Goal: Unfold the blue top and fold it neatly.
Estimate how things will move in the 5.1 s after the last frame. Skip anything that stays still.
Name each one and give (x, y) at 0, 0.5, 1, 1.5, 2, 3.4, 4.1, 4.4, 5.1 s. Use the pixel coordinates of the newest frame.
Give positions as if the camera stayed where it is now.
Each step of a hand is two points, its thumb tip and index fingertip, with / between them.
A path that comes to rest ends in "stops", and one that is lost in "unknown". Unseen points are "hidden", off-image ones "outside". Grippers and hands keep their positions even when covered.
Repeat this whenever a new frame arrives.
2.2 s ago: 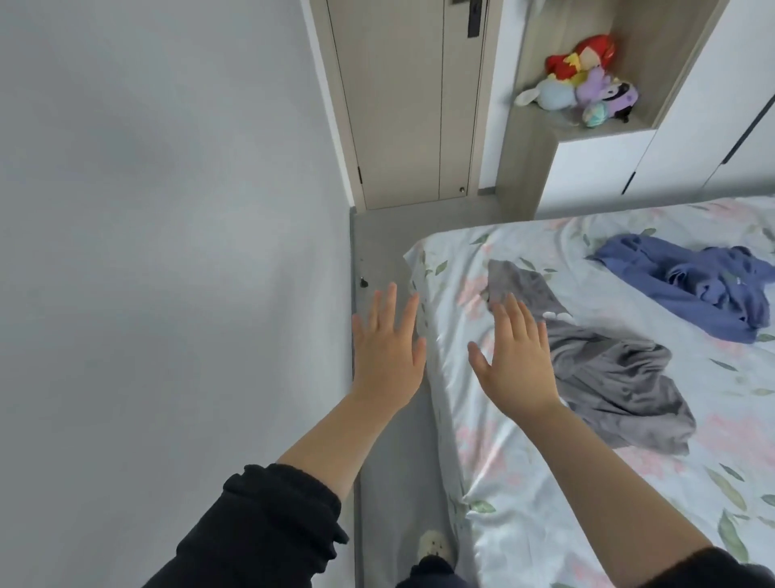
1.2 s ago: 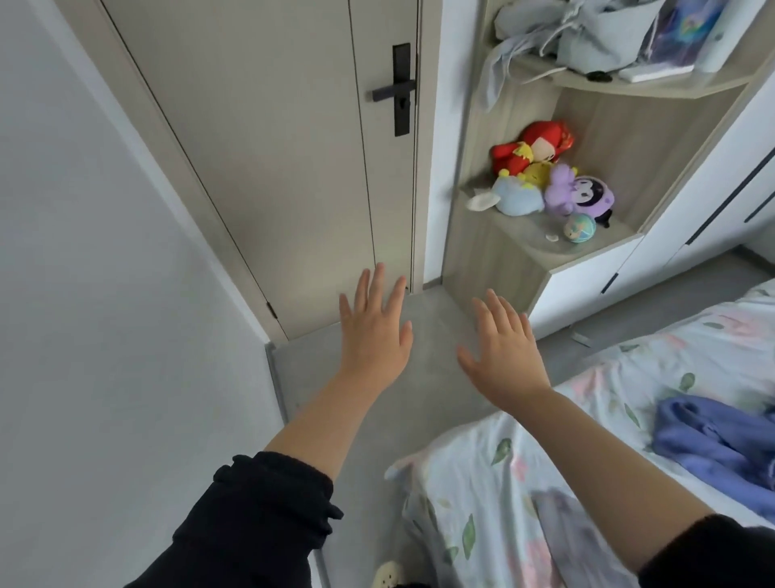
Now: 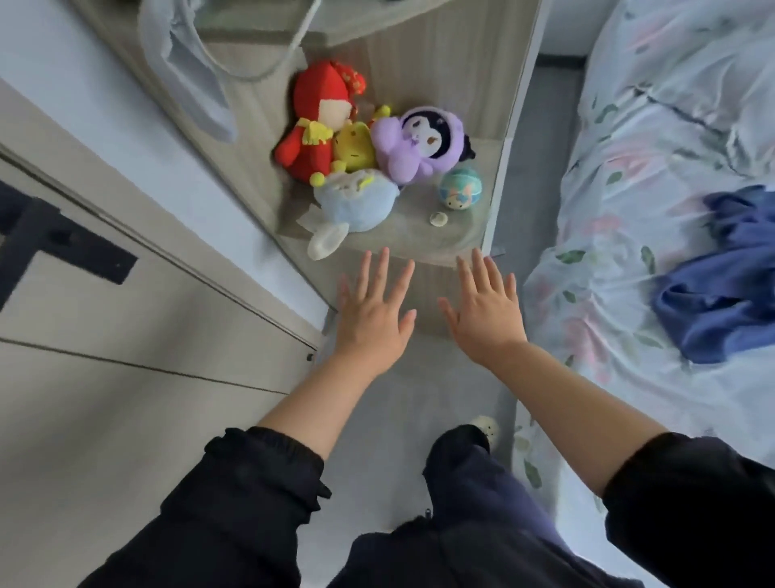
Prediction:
blue top with leaf embroidery: (724, 285) (724, 285) (724, 285) (754, 279) (691, 305) (673, 363) outside outside outside
left hand: (411, 306)/(405, 257) (598, 277)/(611, 246) (666, 293)/(683, 270) (656, 306)/(665, 304) (691, 272)/(699, 270) (682, 348)/(696, 349) outside outside outside
right hand: (442, 294)/(463, 253) (624, 290)/(653, 278) (667, 332)/(708, 330) (672, 333)/(735, 323) (670, 336)/(653, 327) (664, 369)/(724, 364) outside outside outside

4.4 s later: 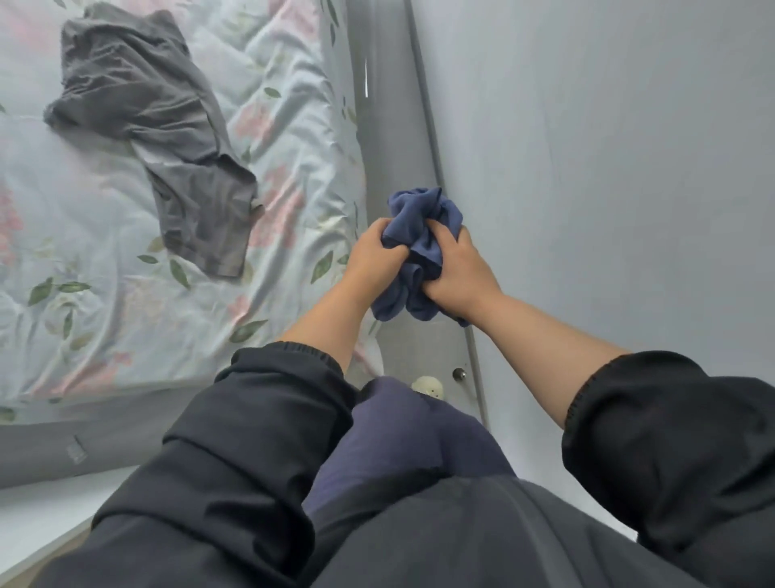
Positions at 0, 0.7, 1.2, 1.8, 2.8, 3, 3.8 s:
blue top with leaf embroidery: (418, 251) (360, 24) outside outside outside outside outside
left hand: (404, 245)/(408, 234) (350, 36)/(350, 22) outside outside outside outside outside
right hand: (421, 270)/(421, 216) (375, 61)/(368, 18) outside outside outside outside outside

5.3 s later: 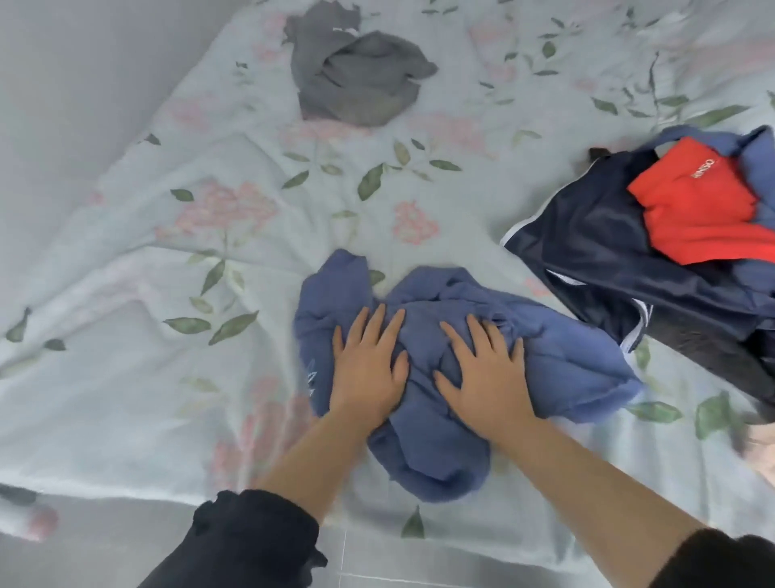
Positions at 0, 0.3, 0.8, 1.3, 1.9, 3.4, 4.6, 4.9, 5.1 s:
blue top with leaf embroidery: (434, 361) (433, 372) (445, 398) (461, 455) (452, 405) (451, 391) (482, 455) (475, 442) (475, 448)
left hand: (401, 347)/(397, 307) (395, 348)/(390, 327) (403, 420)/(391, 410) (396, 454)/(402, 453) (418, 444)/(399, 380) (294, 374)/(300, 358) (418, 409)/(385, 454) (418, 397)/(404, 341) (411, 407)/(408, 389)
right hand: (433, 371)/(446, 324) (442, 369)/(451, 337) (475, 426)/(470, 401) (508, 472)/(502, 445) (473, 427)/(474, 400) (568, 368)/(544, 336) (501, 385)/(546, 421) (508, 374)/(520, 349) (514, 423)/(519, 399)

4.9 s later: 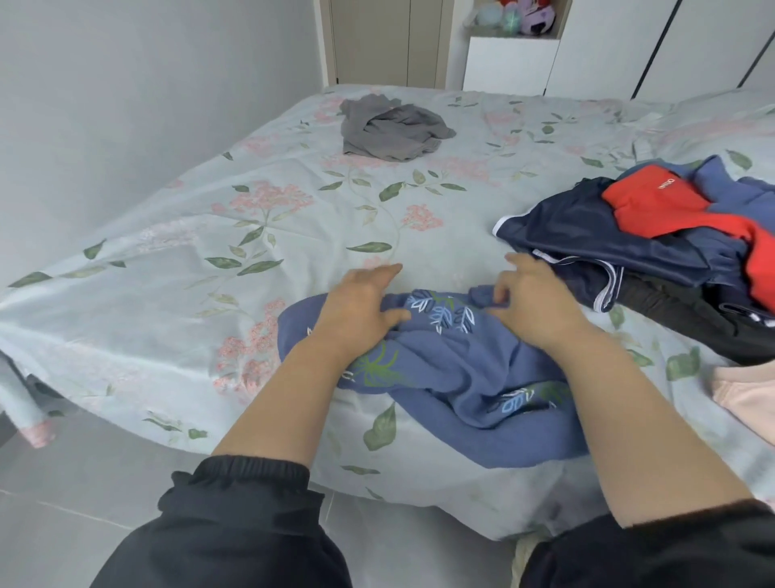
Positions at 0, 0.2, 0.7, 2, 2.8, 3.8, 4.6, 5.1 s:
blue top with leaf embroidery: (454, 367) (454, 376) (427, 312) (441, 339) (448, 283) (441, 270) (453, 263) (425, 301)
left hand: (405, 310)/(398, 265) (398, 327)/(398, 316) (368, 285)/(348, 230) (374, 257)/(332, 215) (416, 345)/(411, 296) (386, 283)/(391, 293) (360, 214)/(372, 198) (313, 246)/(348, 257)
right hand: (486, 306)/(499, 290) (492, 355)/(498, 337) (458, 301)/(488, 246) (466, 255)/(495, 214) (443, 331)/(450, 307) (461, 306)/(455, 314) (525, 204)/(514, 210) (497, 270)/(489, 271)

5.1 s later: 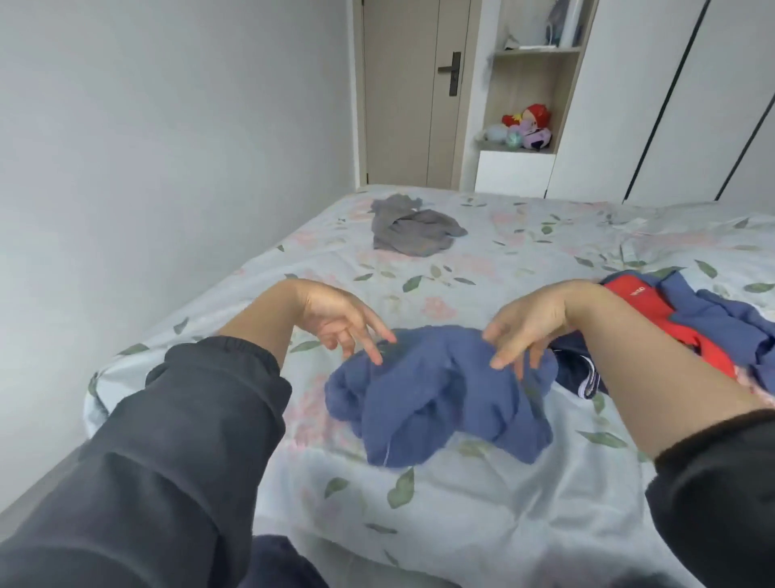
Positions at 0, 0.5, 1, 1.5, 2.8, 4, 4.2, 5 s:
blue top with leaf embroidery: (438, 388) (451, 436) (447, 444) (447, 448) (447, 408) (456, 412) (447, 404) (315, 288)
left hand: (362, 345)/(384, 352) (395, 374)/(385, 380) (382, 391)/(383, 381) (400, 374)/(397, 363) (369, 283)/(376, 278) (425, 307)/(441, 301) (323, 279)/(331, 285) outside
right hand: (488, 369)/(485, 368) (449, 391)/(466, 388) (447, 358)/(437, 357) (445, 374)/(477, 388) (520, 244)/(491, 252) (486, 252)/(485, 250) (529, 268)/(511, 263) outside

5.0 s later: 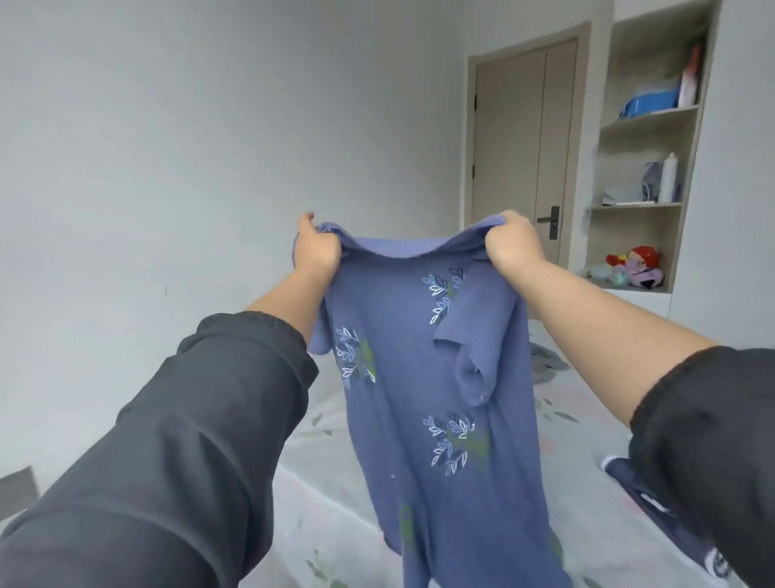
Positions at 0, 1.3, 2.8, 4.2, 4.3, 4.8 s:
blue top with leaf embroidery: (436, 400) (520, 501) (487, 523) (487, 513) (487, 515) (498, 535)
left hand: (324, 240)/(311, 213) (408, 351)/(402, 352) (508, 487)/(505, 465) (525, 550)/(522, 524) stops
right hand: (500, 236)/(484, 230) (597, 363)/(598, 368) (618, 475)/(613, 488) outside (641, 587)/(620, 578) outside

